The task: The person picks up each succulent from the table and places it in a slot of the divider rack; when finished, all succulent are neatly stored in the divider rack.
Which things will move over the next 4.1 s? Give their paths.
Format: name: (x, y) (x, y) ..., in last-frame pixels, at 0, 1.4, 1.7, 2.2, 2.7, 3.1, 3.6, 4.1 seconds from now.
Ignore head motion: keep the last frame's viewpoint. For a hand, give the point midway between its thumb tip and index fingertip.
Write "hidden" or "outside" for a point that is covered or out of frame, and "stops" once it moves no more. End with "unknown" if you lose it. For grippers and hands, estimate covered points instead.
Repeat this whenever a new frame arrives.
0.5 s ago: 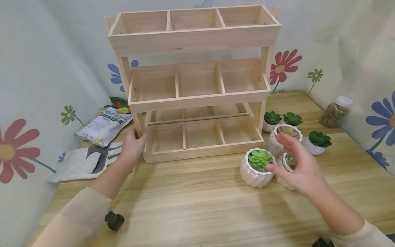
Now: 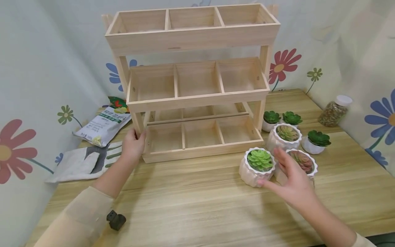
bright green succulent in ribbed white pot: (257, 167) (255, 165) (254, 165) (255, 147) (248, 121) (240, 121) (236, 124) (235, 126)
right hand: (262, 163) (252, 164) (251, 164) (251, 147) (244, 121) (235, 120) (232, 123) (231, 125)

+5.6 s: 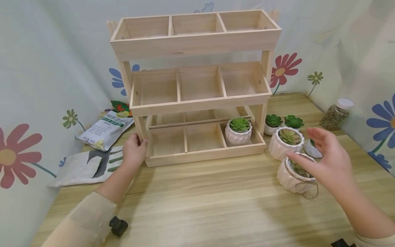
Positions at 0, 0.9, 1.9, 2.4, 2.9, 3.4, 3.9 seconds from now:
reddish succulent in white pot with twine: (296, 173) (298, 172) (272, 150) (223, 133) (204, 131) (201, 131) (200, 135)
right hand: (291, 140) (294, 169) (266, 146) (220, 131) (201, 128) (198, 127) (196, 131)

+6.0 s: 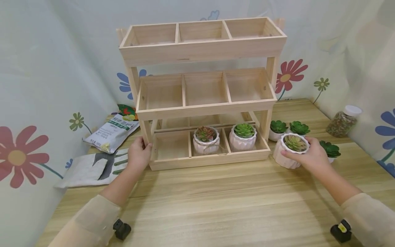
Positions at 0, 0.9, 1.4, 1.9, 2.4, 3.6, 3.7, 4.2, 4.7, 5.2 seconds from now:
yellow-green succulent in ribbed white pot: (291, 150) (292, 147) (270, 143) (206, 140) (180, 142) (167, 140) (167, 140) stops
right hand: (288, 144) (288, 142) (265, 137) (202, 135) (175, 137) (163, 133) (163, 134) (163, 139) (170, 134) (209, 132)

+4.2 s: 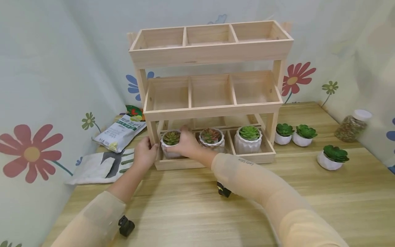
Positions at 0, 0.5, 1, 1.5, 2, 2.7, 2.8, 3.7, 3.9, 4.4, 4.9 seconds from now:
dark green succulent in small white pot: (333, 158) (333, 158) (333, 158) (333, 158) (331, 157) (332, 156) (332, 156) (309, 120) (296, 104) (261, 86) (254, 90)
right hand: (169, 139) (176, 135) (215, 133) (304, 125) (332, 148) (323, 155) (323, 155) (299, 119) (284, 103) (252, 85) (247, 90)

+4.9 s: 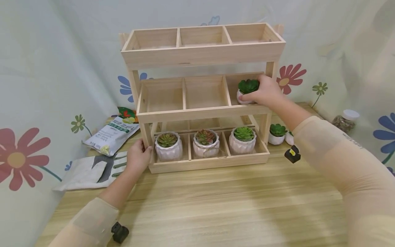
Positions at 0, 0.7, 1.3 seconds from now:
right hand: (241, 91) (241, 95) (263, 87)

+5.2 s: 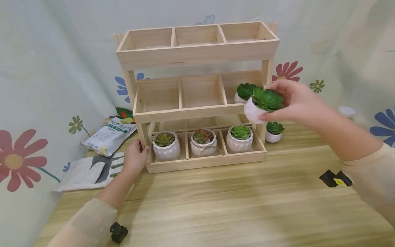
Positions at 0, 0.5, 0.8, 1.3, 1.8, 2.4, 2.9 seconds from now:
green rosette succulent in small white pot: (263, 104) (216, 89) (203, 90) (200, 93) (200, 96) stops
right hand: (256, 107) (212, 90) (199, 91) (196, 92) (197, 97) (197, 98) (213, 89)

